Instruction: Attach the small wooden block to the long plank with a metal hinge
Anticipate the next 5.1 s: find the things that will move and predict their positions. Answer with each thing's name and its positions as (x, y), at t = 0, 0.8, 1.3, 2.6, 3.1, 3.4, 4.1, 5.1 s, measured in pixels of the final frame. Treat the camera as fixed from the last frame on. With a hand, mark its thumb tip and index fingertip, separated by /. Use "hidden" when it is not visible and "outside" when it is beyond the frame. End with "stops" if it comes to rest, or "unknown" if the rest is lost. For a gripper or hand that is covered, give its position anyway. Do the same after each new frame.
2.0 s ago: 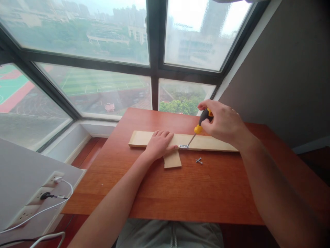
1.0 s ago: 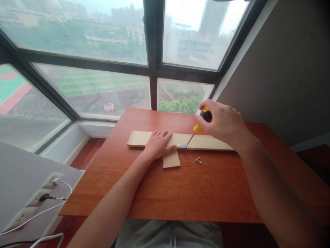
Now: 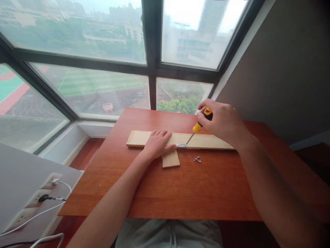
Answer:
yellow and black screwdriver: (200, 124) (199, 123) (197, 122) (198, 121) (215, 112) (214, 130) (188, 141) (204, 145)
right hand: (200, 115)/(200, 111) (198, 113)/(201, 110) (197, 112)/(199, 108) (196, 112)/(199, 105) (224, 101)/(224, 87) (204, 120)/(204, 121) (185, 144)/(186, 143) (198, 147)/(202, 148)

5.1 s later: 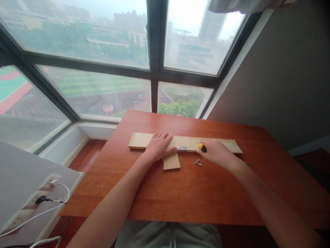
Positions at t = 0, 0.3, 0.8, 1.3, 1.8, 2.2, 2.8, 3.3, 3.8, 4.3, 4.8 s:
yellow and black screwdriver: (205, 149) (202, 155) (201, 155) (217, 141) (210, 133) (197, 131) (196, 132) (193, 128) (191, 128) (190, 128) (188, 127)
right hand: (198, 150)/(202, 151) (197, 157)/(201, 158) (196, 157)/(199, 158) (210, 141)/(208, 139) (205, 122)/(208, 125) (194, 121)/(196, 123) (193, 122)/(196, 124) (189, 121)/(193, 114) (190, 121)/(189, 115) (191, 122)/(189, 113) (190, 122)/(186, 112)

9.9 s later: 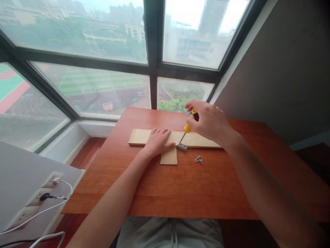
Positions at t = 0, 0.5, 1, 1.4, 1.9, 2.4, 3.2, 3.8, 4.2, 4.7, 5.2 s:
yellow and black screwdriver: (189, 124) (189, 124) (187, 122) (204, 117) (186, 141) (185, 141) (183, 140) (184, 136) (184, 138) hidden hidden
small metal hinge: (182, 147) (182, 147) (182, 147) (182, 147) (181, 148) (180, 147) (181, 144) (179, 138) (179, 140) (179, 142) (179, 143)
left hand: (175, 143)/(172, 133) (175, 143)/(172, 133) (175, 144)/(172, 133) (175, 143)/(172, 133) (175, 143)/(172, 134) (175, 143)/(172, 134) (175, 144)/(172, 133) (179, 141)/(178, 141) (177, 140)/(180, 140) (179, 139)/(178, 140) (177, 141)/(175, 143)
right hand: (192, 116)/(186, 111) (192, 119)/(185, 108) (189, 117)/(185, 108) (209, 110)/(205, 96) (178, 140)/(183, 142) (178, 143)/(180, 144) (183, 141)/(181, 141) (181, 136)/(180, 137) (181, 138)/(180, 139) (181, 137)/(180, 138) (180, 140)/(179, 141)

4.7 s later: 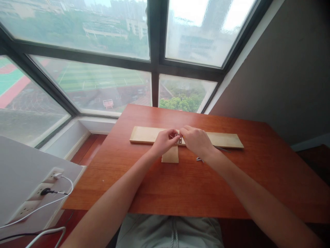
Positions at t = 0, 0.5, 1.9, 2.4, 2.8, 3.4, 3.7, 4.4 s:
yellow and black screwdriver: hidden hidden (188, 141) (187, 141) (187, 140) (189, 140) (190, 139) (208, 160)
small silver screw: hidden hidden hidden hidden hidden (180, 136) (180, 137) (200, 157)
right hand: (182, 136)/(181, 137) (182, 138)/(181, 139) (184, 140)/(182, 141) (184, 140)/(182, 141) (185, 139)/(183, 141) (181, 139)/(186, 147) (182, 138)/(185, 144) (202, 158)/(205, 163)

